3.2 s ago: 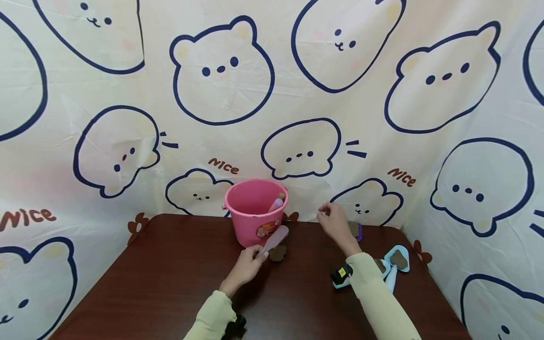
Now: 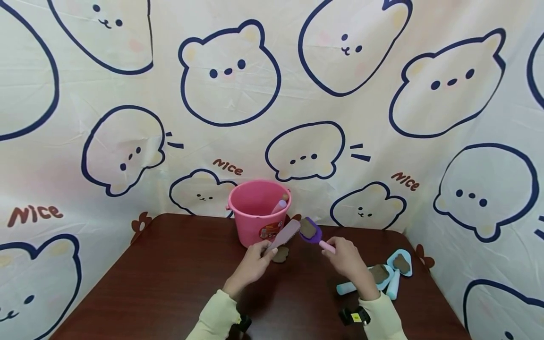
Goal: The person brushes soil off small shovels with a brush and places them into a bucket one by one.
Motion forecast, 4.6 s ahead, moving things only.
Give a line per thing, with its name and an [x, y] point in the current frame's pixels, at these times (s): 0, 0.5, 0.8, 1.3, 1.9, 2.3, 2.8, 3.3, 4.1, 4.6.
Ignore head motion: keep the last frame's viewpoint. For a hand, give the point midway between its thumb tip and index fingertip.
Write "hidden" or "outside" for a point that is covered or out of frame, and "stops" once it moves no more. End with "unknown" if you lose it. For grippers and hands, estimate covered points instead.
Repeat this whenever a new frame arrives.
pink brush: [284, 235] [295, 244] [297, 247] [295, 246] [287, 241] [281, 238] [284, 236] [294, 243] [293, 244] [285, 241]
purple shovel with pink handle: [318, 239] [304, 249] [302, 251] [304, 251] [308, 250] stops
left hand: [272, 252] [281, 260] [284, 262] [282, 261] [275, 256] [268, 254] [271, 252] [282, 259] [279, 260] [273, 258]
right hand: [320, 250] [308, 258] [305, 259] [308, 259] [312, 258] [315, 259] [317, 258] [311, 258] stops

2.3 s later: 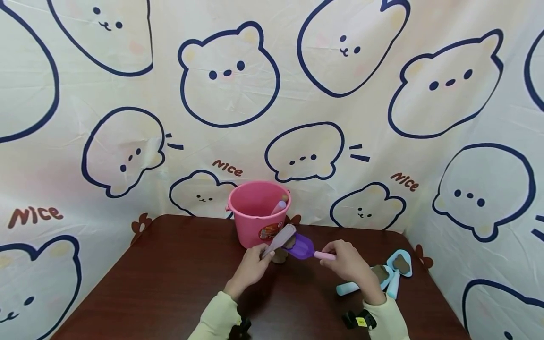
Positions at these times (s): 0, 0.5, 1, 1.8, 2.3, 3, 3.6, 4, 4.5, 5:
pink brush: [280, 239] [284, 237] [294, 244] [292, 244] [285, 242] [276, 239] [286, 238] [294, 243] [293, 246] [283, 242]
left hand: [268, 254] [271, 253] [281, 260] [278, 261] [273, 258] [264, 255] [273, 255] [281, 260] [280, 262] [270, 258]

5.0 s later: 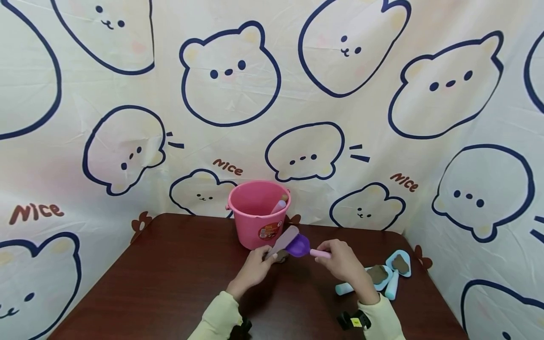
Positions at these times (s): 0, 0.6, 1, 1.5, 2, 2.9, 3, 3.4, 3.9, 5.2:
purple shovel with pink handle: [307, 250] [309, 248] [314, 245] [316, 244] [314, 243] [305, 245] stops

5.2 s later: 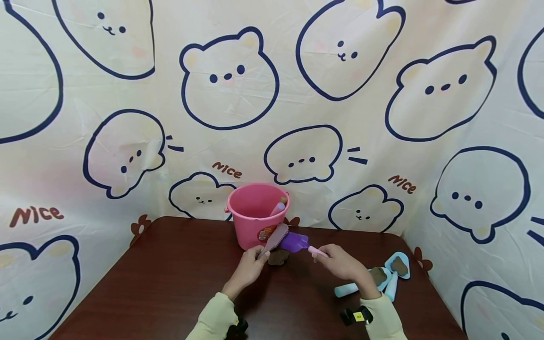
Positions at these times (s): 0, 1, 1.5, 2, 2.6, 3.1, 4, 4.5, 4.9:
pink brush: [275, 239] [292, 243] [287, 242] [278, 241] [273, 239] [281, 236] [291, 240] [280, 238] [275, 237]
left hand: [263, 255] [279, 260] [274, 259] [266, 258] [261, 256] [268, 254] [277, 257] [267, 256] [262, 255]

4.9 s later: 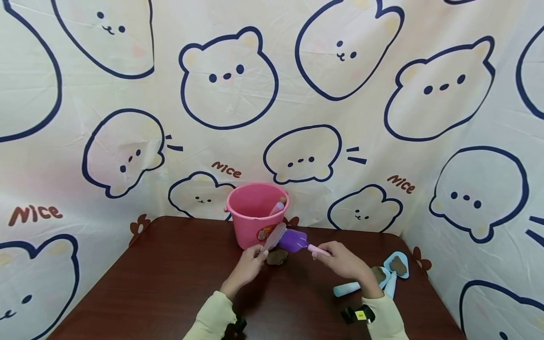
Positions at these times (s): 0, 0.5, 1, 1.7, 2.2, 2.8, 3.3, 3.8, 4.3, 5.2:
purple shovel with pink handle: [303, 245] [309, 236] [301, 214] [266, 207] [265, 207] [261, 209] [262, 209] [271, 208] stops
right hand: [308, 258] [313, 252] [304, 230] [266, 212] [262, 210] [255, 212] [258, 211] [256, 210] [282, 214] [336, 276]

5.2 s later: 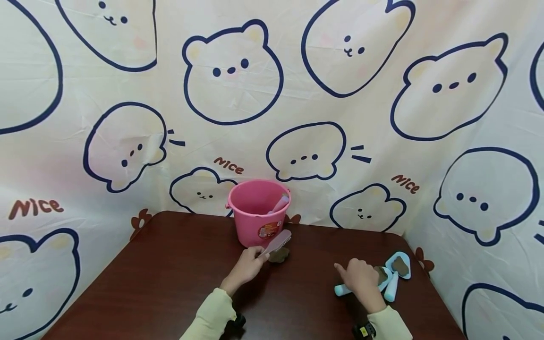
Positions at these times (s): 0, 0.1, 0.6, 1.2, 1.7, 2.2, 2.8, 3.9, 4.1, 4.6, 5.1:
pink brush: [276, 243] [276, 242] [276, 242] [276, 243] [275, 241] [275, 240] [283, 246] [293, 254] [292, 253] [283, 248] [272, 240]
light blue shovel: [366, 281] [365, 281] [365, 280] [349, 265] [334, 260] [320, 257] [305, 263] stops
left hand: [263, 256] [263, 256] [263, 255] [263, 255] [262, 254] [263, 254] [270, 258] [278, 267] [276, 265] [269, 259] [259, 254]
right hand: [338, 275] [338, 278] [342, 286] [347, 284] [341, 273] [328, 266] [313, 269] stops

